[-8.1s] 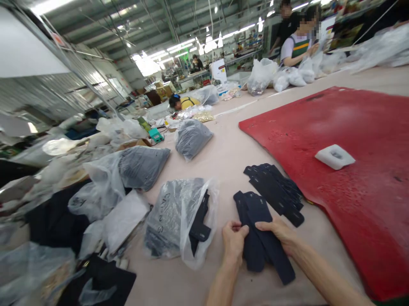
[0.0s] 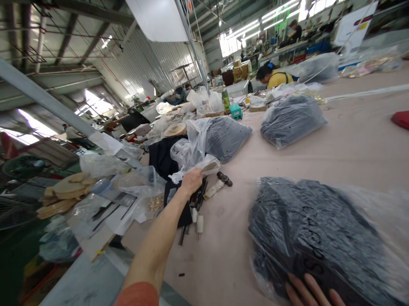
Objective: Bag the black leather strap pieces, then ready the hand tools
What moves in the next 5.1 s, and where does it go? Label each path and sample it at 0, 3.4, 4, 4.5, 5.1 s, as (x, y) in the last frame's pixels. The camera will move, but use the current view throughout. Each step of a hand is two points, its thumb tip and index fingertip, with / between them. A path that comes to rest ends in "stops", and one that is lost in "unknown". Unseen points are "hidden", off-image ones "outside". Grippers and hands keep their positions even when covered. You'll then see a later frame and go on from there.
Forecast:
dark steel punch tool: hidden hidden (213, 210) (239, 231) (249, 260)
flat white plastic packet: (203, 167) (212, 172) stops
left hand: (203, 174)/(201, 175) (218, 205)/(213, 198) (214, 192)/(208, 191) (234, 210)/(229, 210) (202, 238)/(196, 227)

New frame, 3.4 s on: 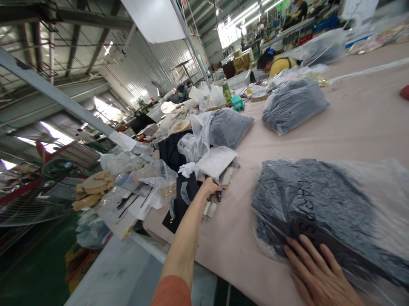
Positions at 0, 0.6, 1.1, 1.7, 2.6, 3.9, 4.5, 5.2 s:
dark steel punch tool: hidden (220, 193) (243, 207) (252, 228) (252, 228) (248, 231) (247, 230) (253, 237)
left hand: (224, 189)/(219, 184) (220, 178)/(214, 178) (238, 191)/(234, 192) (211, 216)/(205, 208) (196, 222)/(198, 220) (249, 227)/(245, 234) (246, 228)/(247, 225) (252, 248)/(252, 226)
right hand: (291, 277)/(284, 251) (291, 268)/(282, 250) (291, 264)/(282, 247) (297, 279)/(287, 253) (297, 279)/(287, 253) (293, 274)/(287, 249) stops

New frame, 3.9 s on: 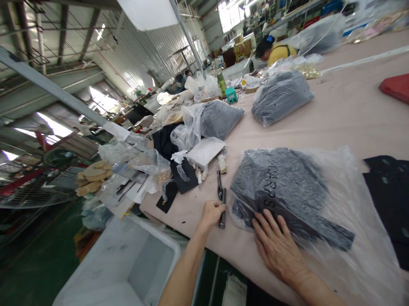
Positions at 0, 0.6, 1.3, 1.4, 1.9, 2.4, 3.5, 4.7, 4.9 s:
dark steel punch tool: (223, 209) (218, 205) (220, 210) (221, 212) hidden hidden (254, 261) (248, 264) (250, 271)
steel punch tool with white label: (220, 185) (220, 185) (220, 185) (220, 185) (219, 185) hidden (289, 259) (273, 262) (279, 266)
left hand: (226, 206)/(222, 212) (218, 205)/(221, 204) (220, 219)/(224, 203) (221, 209)/(224, 203) (223, 186)/(216, 186) unknown
right hand: (254, 240)/(253, 222) (255, 239)/(253, 222) (254, 240)/(253, 222) (255, 240)/(252, 222) (254, 240)/(252, 223) (255, 240)/(252, 223) (280, 245)/(284, 246) (269, 250)/(263, 246) (276, 249)/(263, 245)

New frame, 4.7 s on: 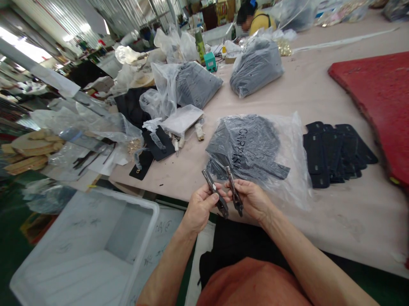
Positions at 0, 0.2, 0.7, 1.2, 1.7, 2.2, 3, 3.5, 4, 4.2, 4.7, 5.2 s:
dark steel punch tool: (215, 193) (216, 194) (213, 195) (211, 195) (209, 192) (212, 192) (216, 199) (211, 197) (202, 191) (200, 190) (197, 183) (207, 185)
steel punch tool with white label: (234, 191) (237, 192) (237, 192) (236, 189) (237, 195) (236, 196) (234, 199) (233, 200) (232, 200) (232, 200) (230, 197) (229, 191)
left hand: (222, 194)/(220, 187) (221, 196)/(222, 187) (214, 194)/(217, 182) (214, 193)/(213, 184) (214, 189)/(210, 183) (217, 191)/(213, 185) (219, 196)/(222, 189) (215, 190)/(216, 187) (200, 183)/(205, 183) (197, 182)/(201, 180) (197, 183)/(201, 178) (207, 188)/(212, 182)
right hand: (232, 185)/(228, 186) (237, 182)/(228, 184) (240, 186)/(230, 183) (237, 183)/(234, 181) (230, 184)/(233, 183) (228, 194)/(228, 185) (225, 193)/(226, 190) (227, 197)/(225, 188) (228, 198)/(224, 187) (228, 198)/(224, 187) (224, 190)/(222, 190) (227, 194)/(223, 189)

